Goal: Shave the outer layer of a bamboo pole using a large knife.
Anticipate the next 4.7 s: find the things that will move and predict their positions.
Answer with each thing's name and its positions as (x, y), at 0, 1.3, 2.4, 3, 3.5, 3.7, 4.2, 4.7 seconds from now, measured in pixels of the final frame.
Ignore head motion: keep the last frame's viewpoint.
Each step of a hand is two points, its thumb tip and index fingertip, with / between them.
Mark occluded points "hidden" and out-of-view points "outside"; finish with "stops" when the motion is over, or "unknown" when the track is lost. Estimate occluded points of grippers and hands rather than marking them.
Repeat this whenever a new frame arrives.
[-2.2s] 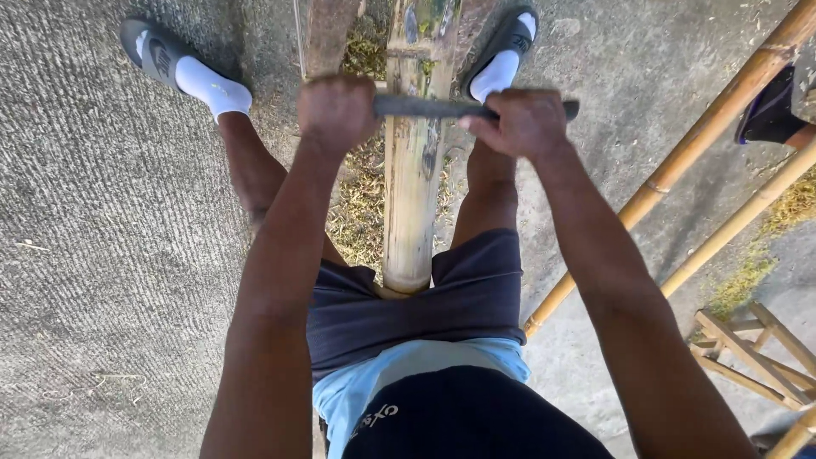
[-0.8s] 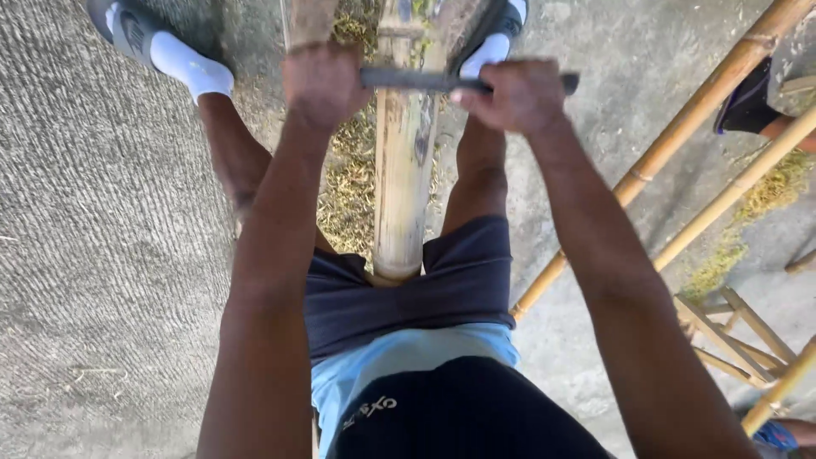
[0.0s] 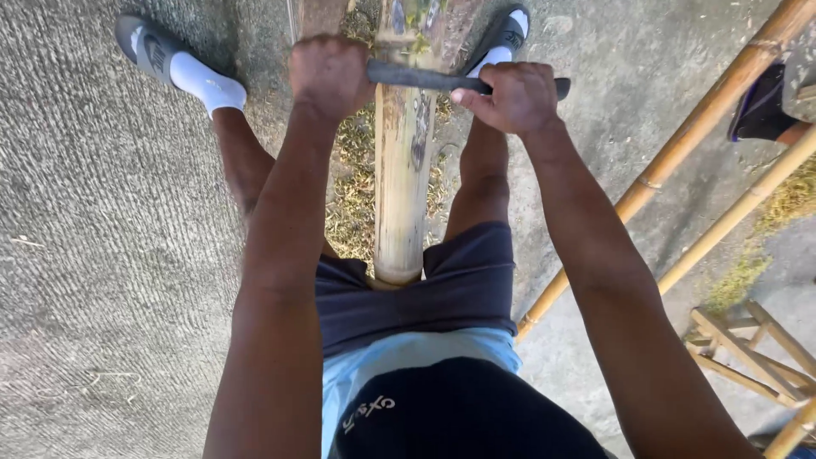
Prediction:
large dark knife: (427, 79) (417, 160) (426, 111) (420, 152) (418, 131) (420, 65) (418, 118) (422, 105)
left hand: (379, 59)/(348, 74) (366, 149)/(348, 165) (380, 90)/(352, 112) (376, 139)/(349, 158) (370, 116)/(346, 141) (359, 58)/(344, 76) (370, 104)/(346, 123) (372, 88)/(352, 110)
right hand: (452, 102)/(490, 95) (437, 172)/(470, 156) (453, 127)/(488, 121) (440, 162)/(474, 156) (441, 140)/(483, 135) (444, 76)/(485, 65) (440, 129)/(482, 126) (447, 107)/(475, 89)

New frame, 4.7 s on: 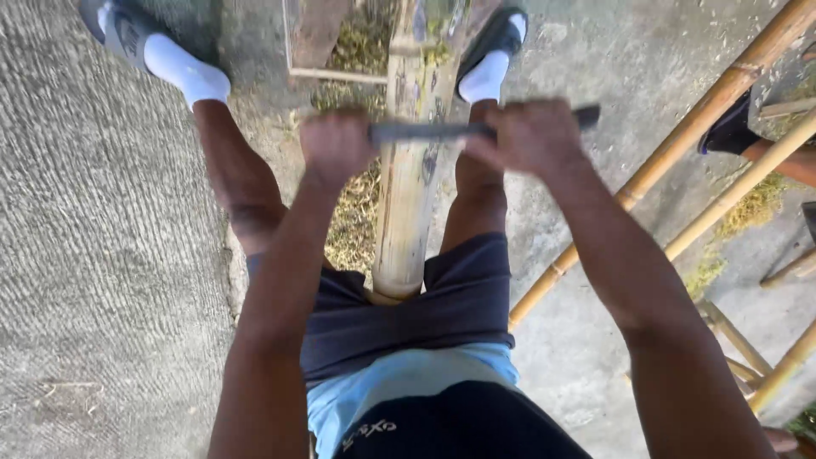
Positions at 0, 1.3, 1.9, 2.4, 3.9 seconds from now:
large dark knife: (436, 131) (432, 119) (439, 78) (425, 186) (431, 163)
left hand: (381, 107)/(357, 129) (384, 99)/(353, 119) (377, 64)/(356, 76) (364, 178)/(348, 201) (373, 161)/(356, 179)
right hand: (466, 138)/(494, 118) (459, 141)/(500, 135) (469, 97)/(507, 87) (437, 201)/(476, 187) (450, 180)/(496, 176)

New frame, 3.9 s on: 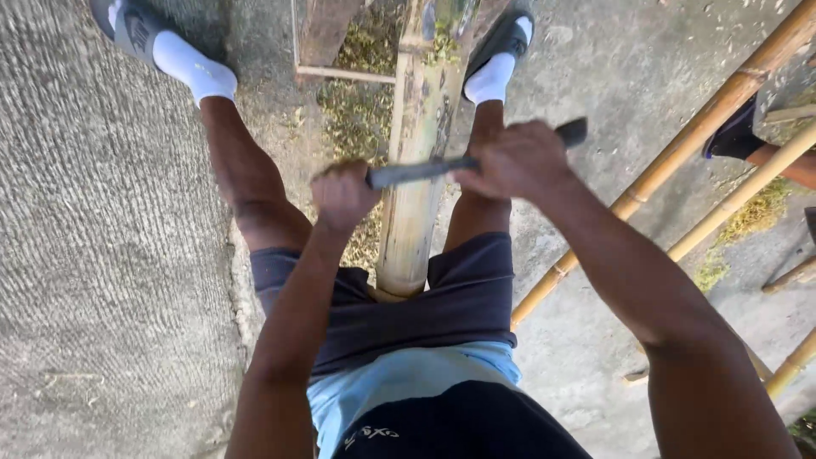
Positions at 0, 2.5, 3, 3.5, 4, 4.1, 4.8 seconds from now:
large dark knife: (436, 167) outside (458, 66) (476, 28) (461, 97) (461, 68) (466, 65)
left hand: (377, 164)/(359, 181) outside (440, 57)/(397, 47) (451, 29)/outside (383, 100)/(369, 88) (388, 76)/(369, 72) (396, 72)/(379, 78)
right hand: (456, 184)/(502, 181) (494, 31)/(515, 52) (480, 89)/(505, 105) (495, 46)/(519, 54) (507, 73)/(529, 82) (516, 50)/(530, 58) (520, 60)/(529, 57)

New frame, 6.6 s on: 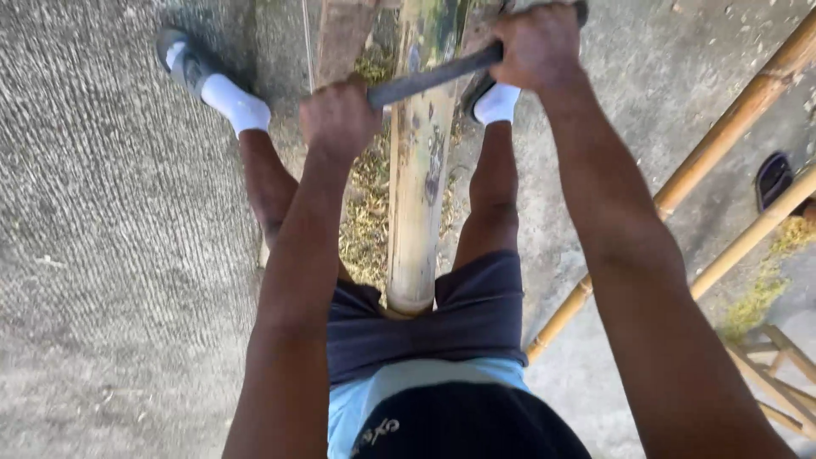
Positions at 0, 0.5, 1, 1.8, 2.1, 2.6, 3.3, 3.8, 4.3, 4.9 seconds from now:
large dark knife: (440, 74) (428, 89) (429, 37) (434, 73) (432, 71) (427, 93) (415, 113) (420, 96) (421, 75) (421, 73)
left hand: (365, 105)/(356, 115) (361, 105)/(350, 101) (419, 33)/(389, 10) (428, 61)/(393, 30) (420, 74)/(386, 47) (417, 70)/(383, 47) (407, 111)/(369, 88) (415, 82)/(381, 59) (414, 62)/(378, 41) (415, 75)/(374, 48)
right hand: (496, 75)/(499, 59) (467, 95)/(485, 75) (452, 71)/(467, 80) (455, 96)/(467, 109) (454, 97)/(465, 105) (450, 119)/(461, 116) (445, 130)/(465, 138) (451, 110)/(468, 120) (449, 89)/(467, 102) (448, 106)/(471, 118)

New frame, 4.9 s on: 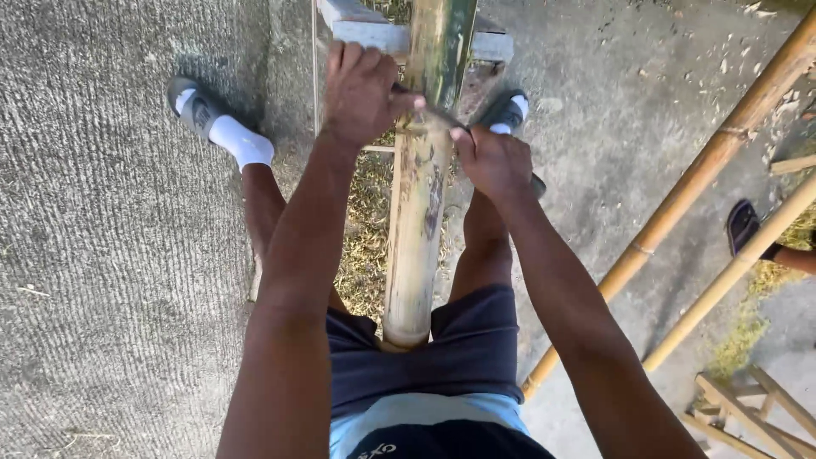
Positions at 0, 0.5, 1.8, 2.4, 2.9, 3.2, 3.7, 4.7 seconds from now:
large dark knife: (433, 110) (430, 139) (430, 243) (439, 145) (434, 186) (431, 271) (441, 140) (425, 248)
left hand: (429, 111)/(391, 85) (424, 129)/(395, 103) (422, 243)/(392, 225) (428, 148)/(392, 125) (429, 187)/(387, 174) (419, 277)/(388, 266) (420, 146)/(383, 131) (404, 256)/(378, 240)
right hand: (457, 141)/(476, 153) (456, 156)/(474, 164) (451, 254)/(464, 255) (458, 158)/(476, 163) (454, 196)/(472, 199) (450, 277)/(468, 276) (458, 154)/(482, 158) (448, 257)/(470, 259)

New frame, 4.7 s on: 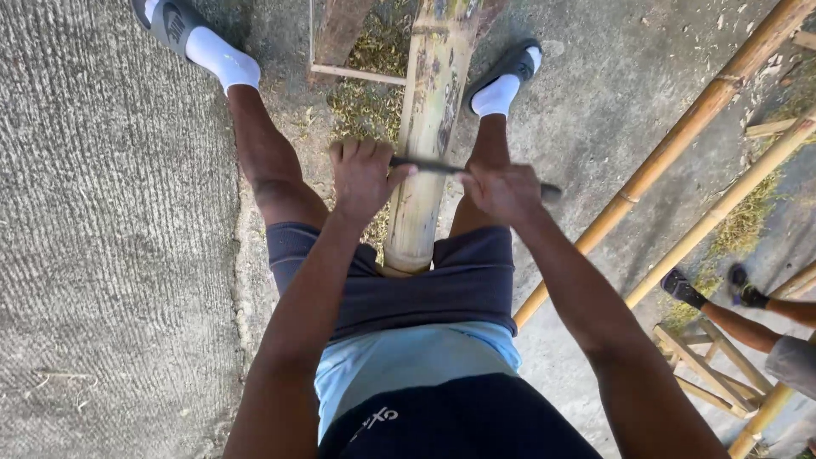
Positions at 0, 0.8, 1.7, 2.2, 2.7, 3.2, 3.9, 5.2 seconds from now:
large dark knife: (436, 167) (435, 123) (446, 46) (448, 202) (468, 55) (454, 162) (460, 112) (447, 183)
left hand: (415, 172)/(387, 157) (410, 129)/(380, 120) unknown
right hand: (459, 178)/(479, 184) (453, 134)/(480, 143) (475, 62)/(500, 72) (467, 205)/(485, 209) (485, 71)/(503, 83) (470, 170)/(490, 181) (478, 122)/(495, 129) (468, 188)/(490, 196)

